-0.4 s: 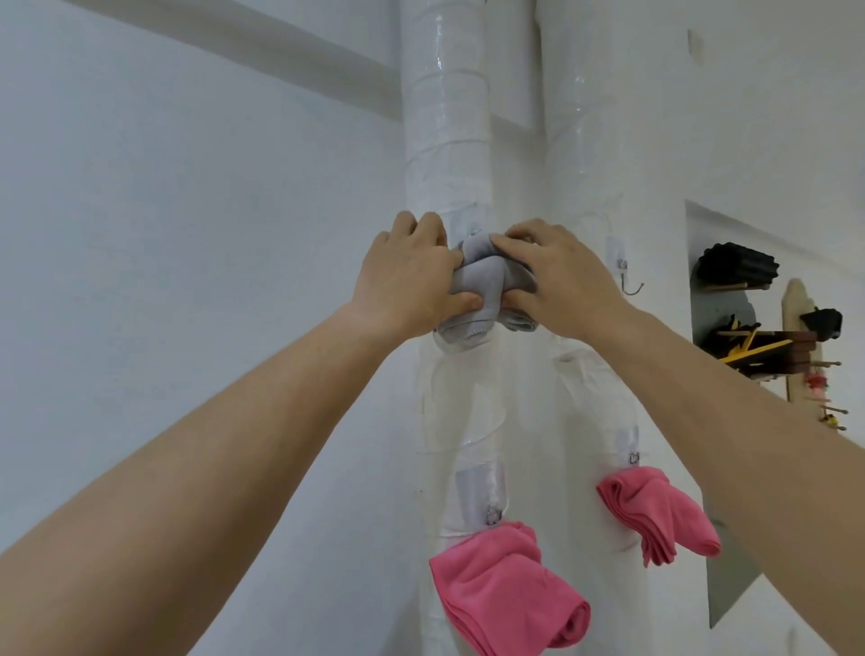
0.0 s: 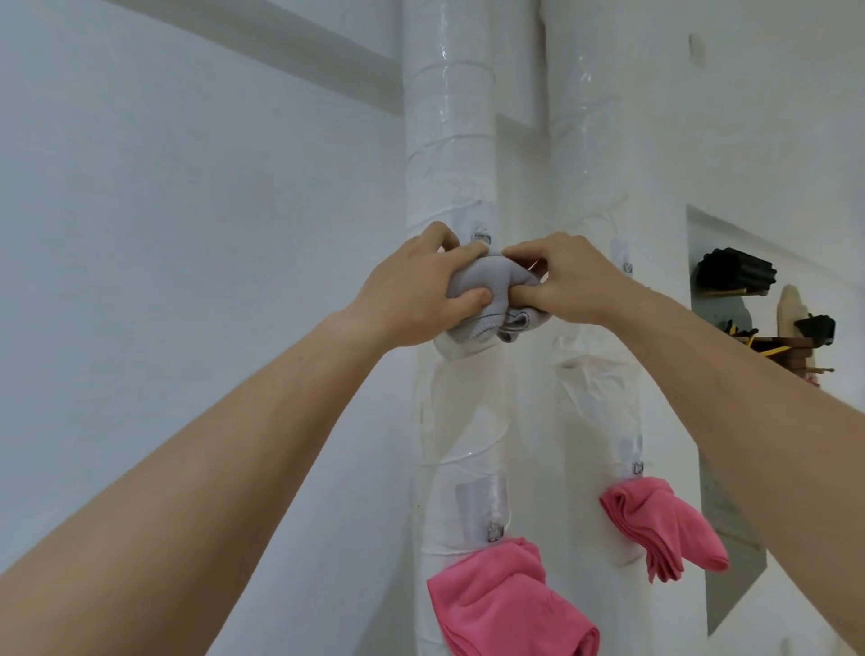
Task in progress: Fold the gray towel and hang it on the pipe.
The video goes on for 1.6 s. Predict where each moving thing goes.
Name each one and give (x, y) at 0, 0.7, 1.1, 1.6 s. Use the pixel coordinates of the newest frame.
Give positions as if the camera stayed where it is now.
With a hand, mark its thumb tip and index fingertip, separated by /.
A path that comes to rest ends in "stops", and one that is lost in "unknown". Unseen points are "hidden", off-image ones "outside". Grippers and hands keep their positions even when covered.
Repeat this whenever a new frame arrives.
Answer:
left hand: (487, 290)/(488, 244) (467, 291)/(459, 277) (474, 290)/(467, 272) (467, 258)/(472, 264)
right hand: (506, 291)/(491, 278) (505, 307)/(493, 254) (501, 303)/(490, 251) (524, 259)/(483, 256)

